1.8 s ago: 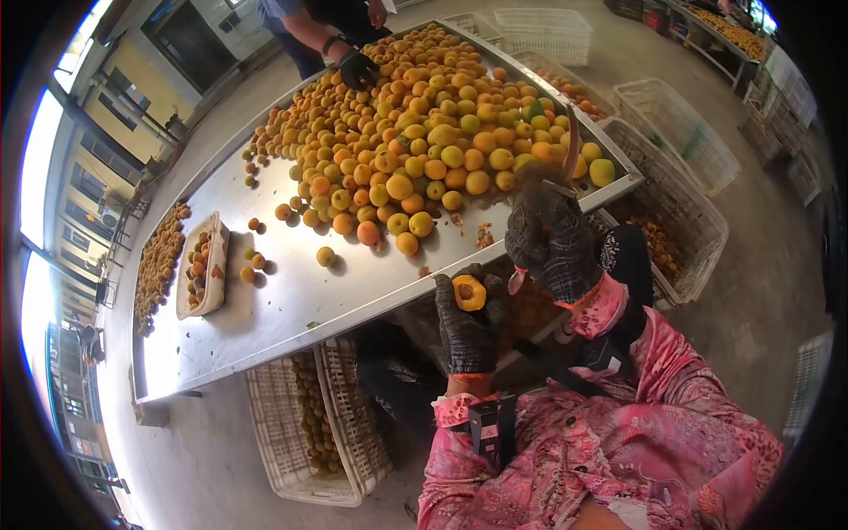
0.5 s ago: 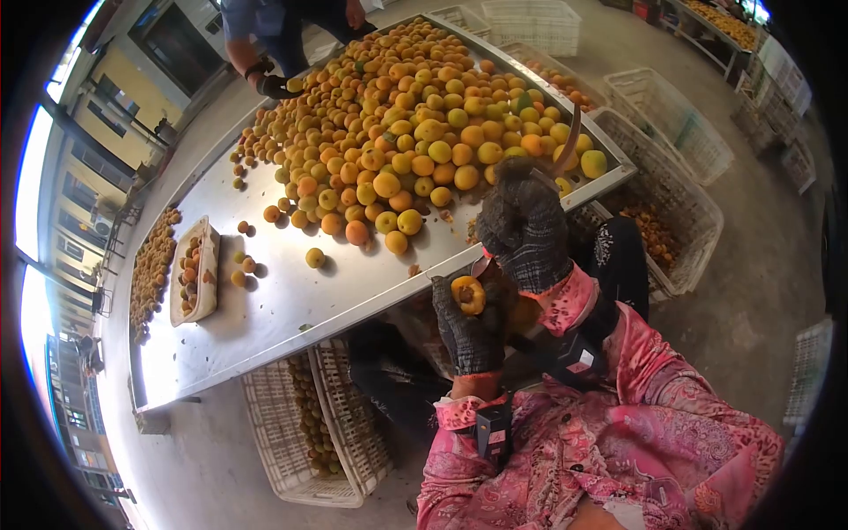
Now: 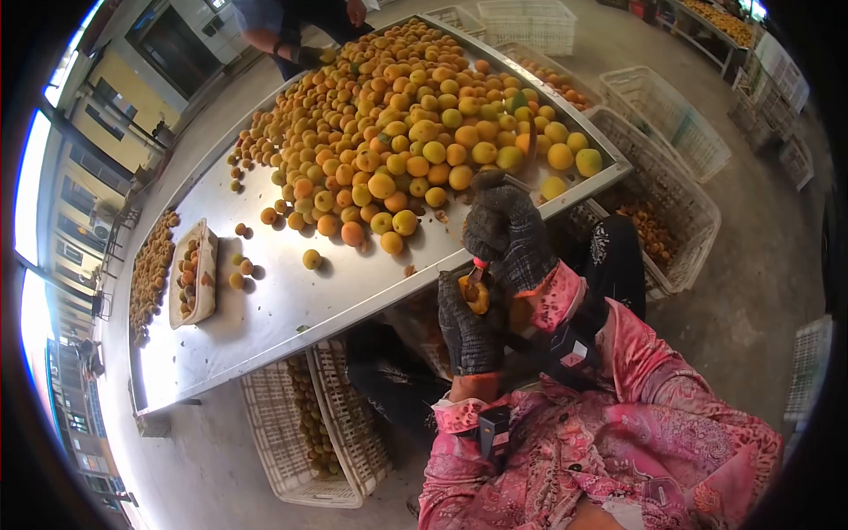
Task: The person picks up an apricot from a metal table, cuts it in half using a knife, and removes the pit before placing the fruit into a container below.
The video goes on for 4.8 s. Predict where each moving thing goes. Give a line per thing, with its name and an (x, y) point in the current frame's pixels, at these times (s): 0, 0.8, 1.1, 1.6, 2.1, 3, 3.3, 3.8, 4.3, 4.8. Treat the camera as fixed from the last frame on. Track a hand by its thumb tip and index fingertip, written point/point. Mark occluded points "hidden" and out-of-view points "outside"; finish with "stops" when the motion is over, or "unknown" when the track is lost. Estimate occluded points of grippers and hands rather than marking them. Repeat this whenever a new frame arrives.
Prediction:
curved knife with red handle: (514, 188) (531, 209) (526, 203) (485, 225) (506, 191) (463, 202) (476, 201) (484, 191) (466, 207) (411, 248)
orange apricot half: (473, 294) (487, 290) (480, 285) (470, 291) (460, 297) (451, 305) hidden hidden hidden hidden
reddish-orange apricot: (352, 233) (352, 233) (352, 233) (352, 233) (352, 233) (352, 233) (352, 233) (351, 231) (355, 229) (381, 244)
left hand: (489, 284)/(465, 273) (461, 276)/(484, 268) (477, 281)/(464, 263) (491, 288)/(488, 284) (454, 284)/(456, 274) (467, 309)/(447, 287) (453, 319)/(450, 296) (359, 227)/(340, 231) (339, 235)/(357, 224) (379, 253)/(381, 235)
right hand: (499, 190)/(483, 183) (477, 245)/(470, 231) (499, 202)/(477, 185) (453, 261)/(446, 252) (483, 209)/(475, 207) (448, 225)/(457, 191) (480, 215)/(484, 188) (484, 198)/(483, 200) (471, 232)/(467, 220) (433, 282)/(420, 262)

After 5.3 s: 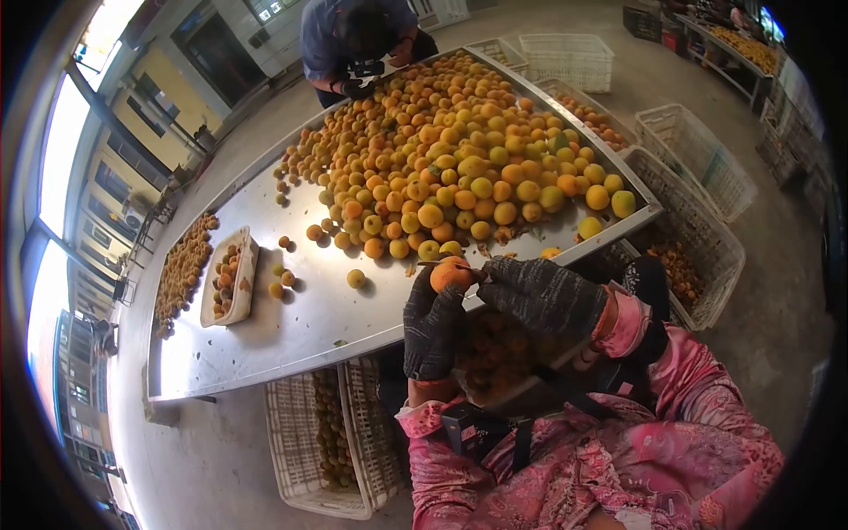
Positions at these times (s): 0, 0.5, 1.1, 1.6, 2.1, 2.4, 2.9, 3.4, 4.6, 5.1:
curved knife with red handle: (474, 273) (477, 271) (480, 274) (480, 274) (487, 275) (487, 281) (490, 275) (512, 282) (589, 222) (538, 243)
reddish-orange apricot: (450, 276) (464, 279) (463, 278) (463, 270) (466, 270) (464, 272) (486, 303) (487, 309) (520, 308) (506, 311)
left hand: (448, 281)/(455, 264) (467, 280)/(470, 267) (459, 282)/(462, 266) (451, 271)/(466, 262) (460, 265)/(473, 270) (458, 270)/(471, 273) (472, 285)/(486, 276) (450, 300)/(473, 296) (491, 301)/(514, 293) (527, 300)/(523, 289)
right hand: (508, 305)/(481, 286) (511, 309)/(487, 289) (514, 313)/(488, 297) (508, 314)/(494, 287) (501, 312)/(489, 287) (493, 305)/(477, 297) (497, 322)/(479, 274) (490, 323)/(499, 288) (554, 235)/(547, 220) (491, 270)/(491, 253)

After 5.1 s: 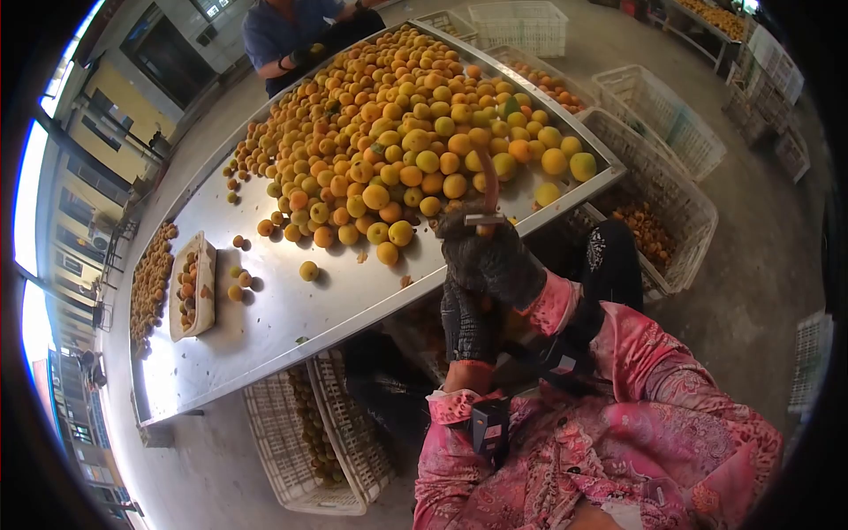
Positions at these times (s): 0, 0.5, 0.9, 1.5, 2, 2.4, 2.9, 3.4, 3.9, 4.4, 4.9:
curved knife with red handle: (486, 216) (453, 287) (461, 276) (469, 186) (478, 181) (474, 199) (435, 264) (438, 264) (435, 261) (454, 254) (443, 257)
reddish-orange apricot: (460, 292) (447, 294) (450, 323) hidden hidden hidden hidden hidden hidden hidden hidden
small yellow-orange apricot: (431, 207) (431, 207) (431, 207) (431, 207) (415, 212) (396, 220) (396, 255) (416, 268) (417, 261) (432, 256) (429, 261)
left hand: (483, 278)/(478, 266) (422, 281)/(447, 279) (426, 310)/(442, 309) (408, 253)/(411, 247) (451, 206)/(436, 186) (390, 227)/(386, 208) (390, 267)/(392, 239) (419, 274)/(419, 253) (413, 267)/(425, 249) (429, 258)/(439, 249) (435, 258)/(442, 257)
right hand: (437, 251)/(435, 232) (459, 294)/(448, 272) (465, 295)/(463, 280) (464, 201)/(471, 193) (475, 197)/(477, 185) (477, 216)/(469, 210) (469, 304)/(444, 281) (479, 309)/(457, 287) (477, 301)/(458, 276) (473, 299)/(459, 271) (463, 302)/(458, 275)

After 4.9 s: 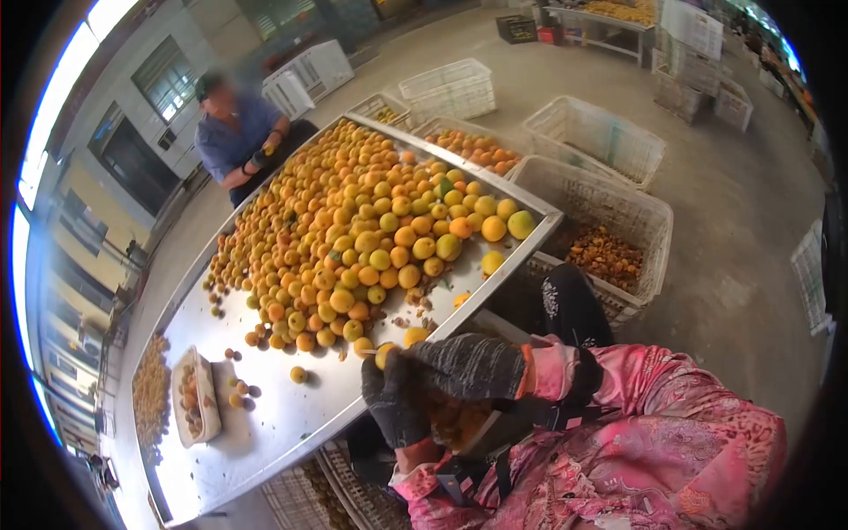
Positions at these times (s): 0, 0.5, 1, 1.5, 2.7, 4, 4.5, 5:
curved knife with red handle: (400, 348) (418, 351) (407, 364) (430, 338) (450, 291) (446, 314) (414, 359) (421, 367)
small yellow-orange apricot: (388, 355) (371, 369) (413, 376) (423, 362) (412, 372) (453, 369) (440, 378) (426, 386)
left hand: (391, 353)/(399, 349) (351, 371)/(378, 358) (422, 382)/(406, 365) (410, 399)/(417, 385) (407, 368)/(409, 353) (452, 355)/(451, 350) (396, 364)/(417, 353) (413, 379)/(427, 376)
right hand: (426, 381)/(417, 361) (428, 375)/(424, 360) (418, 396)/(400, 360) (434, 367)/(417, 354) (440, 299)/(433, 310) (425, 318)/(414, 313) (414, 367)/(401, 345) (432, 385)/(420, 368)

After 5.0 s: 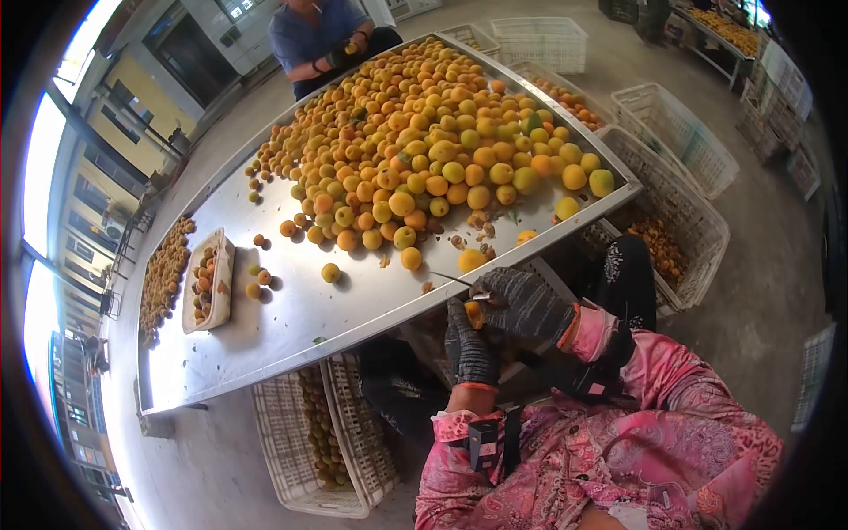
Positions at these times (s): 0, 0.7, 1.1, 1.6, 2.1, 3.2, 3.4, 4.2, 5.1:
curved knife with red handle: (477, 291) (521, 192) (531, 189) (527, 197) (519, 235) (461, 400) (496, 287) (507, 215) (512, 229)
small yellow-orange apricot: (473, 314) (466, 334) (466, 332) (464, 329) hidden hidden hidden hidden hidden
left hand: (463, 302)/(477, 304) (483, 338)/(471, 334) (454, 323)/(466, 325) (445, 315)/(464, 317) (414, 325)/(438, 322) (459, 323)/(456, 312) (493, 323)/(484, 311) (615, 335)/(603, 313) (573, 348)/(570, 317)
right hand: (483, 314)/(476, 292) (506, 204)/(503, 196) (519, 198)/(518, 196) (519, 209)/(518, 206) (510, 251)/(507, 240) (476, 428)/(463, 404) (494, 309)/(490, 289) (515, 227)/(514, 208) (517, 252)/(518, 235)

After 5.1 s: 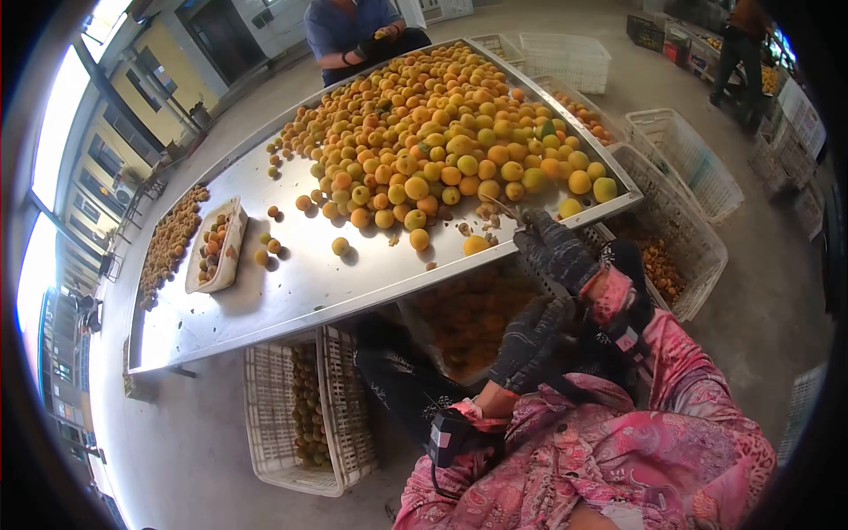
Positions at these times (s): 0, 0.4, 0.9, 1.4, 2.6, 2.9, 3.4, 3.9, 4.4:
curved knife with red handle: (517, 220) (581, 241) (575, 235) (549, 236) (497, 256) (502, 258) (486, 233) (494, 239) (489, 226)
greenish-yellow apricot: (415, 220) (415, 220) (415, 220) (407, 203) (461, 242) (467, 244) (470, 235) (467, 226) (472, 226)
left hand: (565, 329)/(564, 300) (416, 274)/(425, 273) (390, 213)/(390, 219) (415, 201)/(406, 201) (439, 247)/(454, 221) (452, 249)/(462, 222) (477, 240)/(470, 216) (460, 229)/(461, 215) (457, 227)/(474, 222)
right hand: (519, 242)/(522, 227) (587, 239)/(575, 247) (585, 234)/(570, 243) (556, 240)/(546, 241) (515, 291)/(501, 263) (519, 286)/(510, 264) (523, 282)/(505, 256) (527, 280)/(506, 258) (517, 271)/(506, 248)

